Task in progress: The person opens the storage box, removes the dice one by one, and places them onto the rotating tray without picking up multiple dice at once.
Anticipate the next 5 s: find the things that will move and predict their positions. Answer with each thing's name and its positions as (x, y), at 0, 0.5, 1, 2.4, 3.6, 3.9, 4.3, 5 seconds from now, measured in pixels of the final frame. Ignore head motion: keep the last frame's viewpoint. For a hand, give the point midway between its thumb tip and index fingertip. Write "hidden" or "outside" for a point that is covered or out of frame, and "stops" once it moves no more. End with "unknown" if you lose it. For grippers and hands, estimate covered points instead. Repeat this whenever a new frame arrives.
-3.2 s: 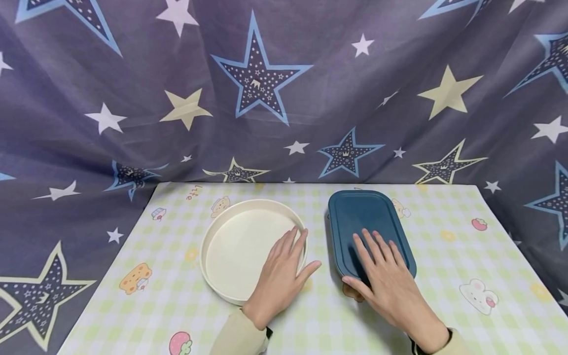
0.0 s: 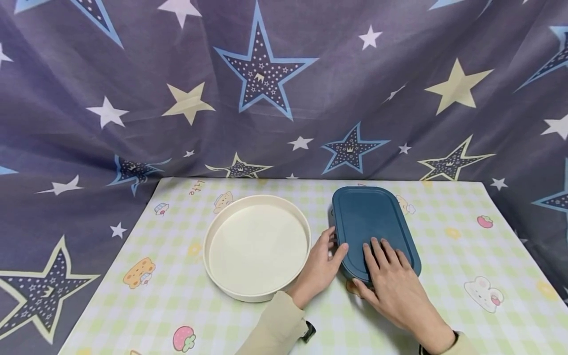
dark teal box lid: (375, 231) (376, 231) (376, 230) (382, 223) (407, 211) (413, 210) (423, 207) (432, 210)
right hand: (350, 261) (352, 258) (352, 258) (372, 248) (418, 231) (427, 229) (445, 225) (466, 223)

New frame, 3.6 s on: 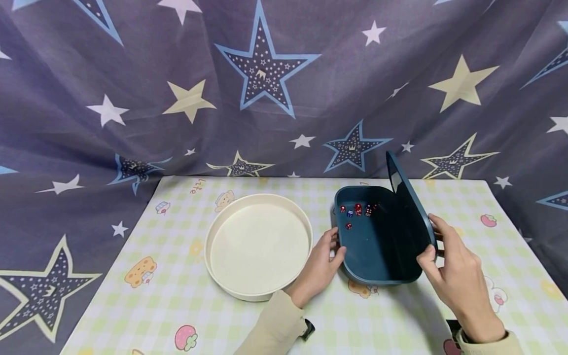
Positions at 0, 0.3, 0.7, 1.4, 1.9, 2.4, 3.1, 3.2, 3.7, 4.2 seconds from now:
dark teal box lid: (411, 210) (419, 210) (433, 207) (443, 210) (443, 224) (447, 232) (447, 237) (448, 238) (448, 246) (448, 246)
right hand: (422, 231) (431, 229) (450, 224) (471, 222) (478, 225) (475, 226) (480, 242) (480, 244) (473, 248) (457, 231)

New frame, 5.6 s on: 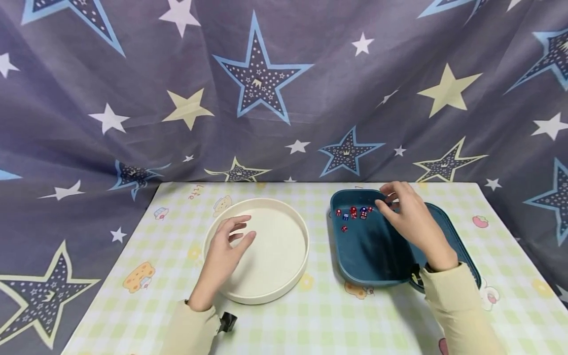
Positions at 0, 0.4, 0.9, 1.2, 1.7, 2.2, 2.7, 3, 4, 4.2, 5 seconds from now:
small red die: (344, 229) (344, 229) (344, 229) (344, 229) (344, 229) (344, 229) (343, 227) (342, 227) (339, 212) (337, 208) (315, 208)
left hand: (247, 224) (218, 228) (195, 239) (196, 244) (201, 248) stops
right hand: (370, 196) (355, 199) (344, 207) (341, 209) (341, 214) (341, 218) (335, 226) (336, 226) (333, 210) (329, 208) (306, 206)

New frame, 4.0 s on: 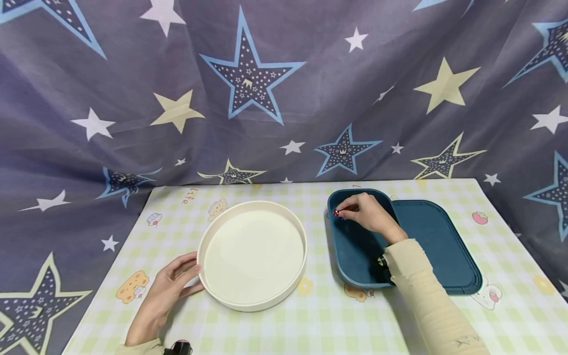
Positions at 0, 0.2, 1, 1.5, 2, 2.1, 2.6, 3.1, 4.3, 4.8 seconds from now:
small red die: (336, 213) (334, 209) (312, 210) (292, 217) (277, 230) (275, 232) (269, 241) (267, 247) stops
right hand: (330, 212) (326, 209) (303, 208) (284, 215) (270, 227) (268, 229) (263, 239) (261, 243) (291, 212) (308, 211)

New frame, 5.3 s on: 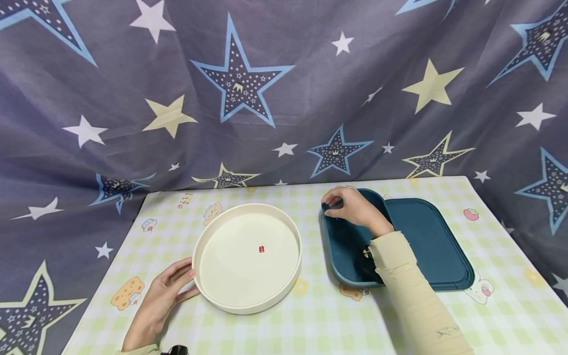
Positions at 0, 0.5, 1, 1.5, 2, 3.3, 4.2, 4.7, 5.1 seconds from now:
small blue die: (338, 216) (338, 216) (338, 216) (337, 217) (336, 217) (323, 202) (299, 206) (285, 213) (276, 223)
right hand: (317, 208) (324, 209) (329, 213) (328, 218) (328, 216) (315, 200) (292, 205) (277, 211) (269, 221)

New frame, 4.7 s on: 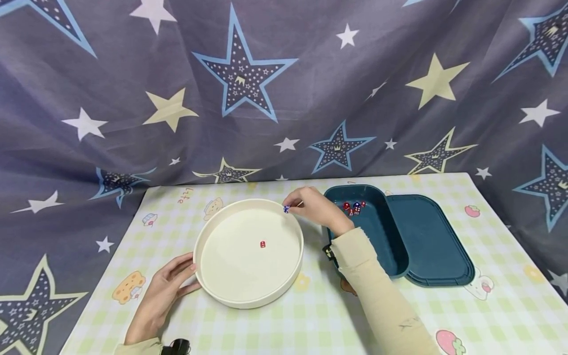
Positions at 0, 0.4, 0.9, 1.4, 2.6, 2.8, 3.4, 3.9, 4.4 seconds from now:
small blue die: (287, 209) (277, 219) (272, 229) (269, 235) stops
right hand: (278, 207) (270, 217) (265, 227) (265, 228) (292, 204) (298, 202) (314, 199) (324, 199) (327, 203)

